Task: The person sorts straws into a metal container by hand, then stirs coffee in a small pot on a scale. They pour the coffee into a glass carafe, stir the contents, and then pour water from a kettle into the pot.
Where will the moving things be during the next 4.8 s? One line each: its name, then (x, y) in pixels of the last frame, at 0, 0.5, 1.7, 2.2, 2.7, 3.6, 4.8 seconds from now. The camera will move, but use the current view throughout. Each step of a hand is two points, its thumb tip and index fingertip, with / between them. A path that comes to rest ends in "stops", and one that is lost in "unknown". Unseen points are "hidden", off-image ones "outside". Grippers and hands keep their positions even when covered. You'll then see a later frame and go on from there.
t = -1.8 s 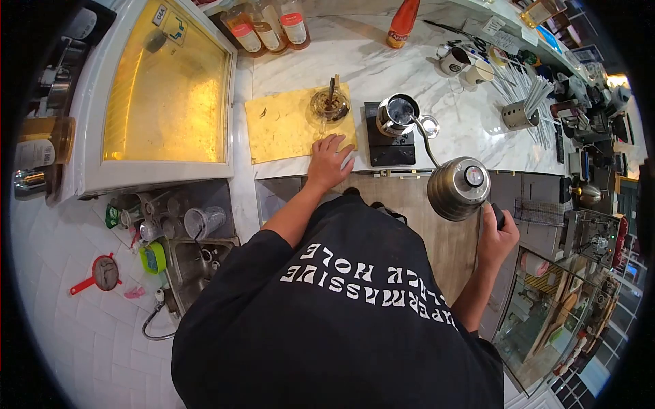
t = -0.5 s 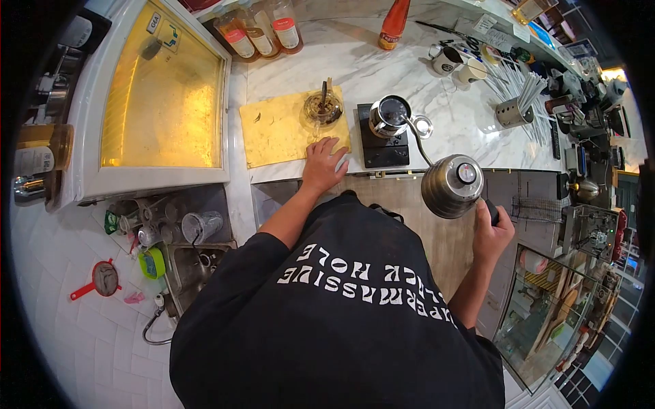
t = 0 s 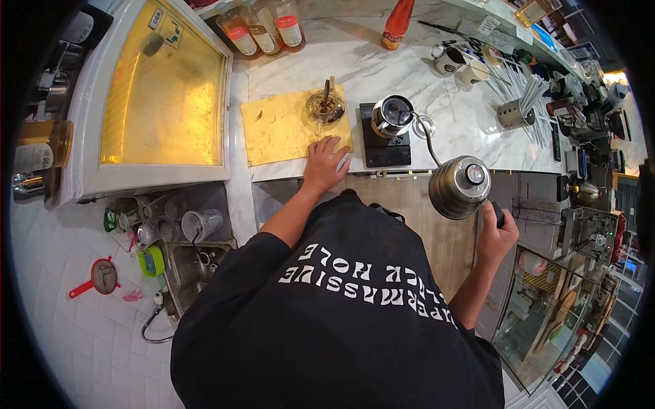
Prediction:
steel gooseneck kettle: (460, 186) (452, 186) (458, 179) (447, 177) (349, 172) (252, 127) (283, 116)
left hand: (347, 162)/(347, 149) (348, 162)/(347, 149) (347, 162)/(347, 149) (333, 201)/(327, 187) (304, 227)/(296, 218) (278, 235)/(273, 229) (358, 173)/(350, 157)
right hand: (488, 202)/(489, 219) (481, 202)/(482, 216) (492, 197)/(491, 213) (487, 193)/(488, 208) (405, 175)/(408, 189) (281, 120)/(288, 134) (428, 139)/(425, 133)

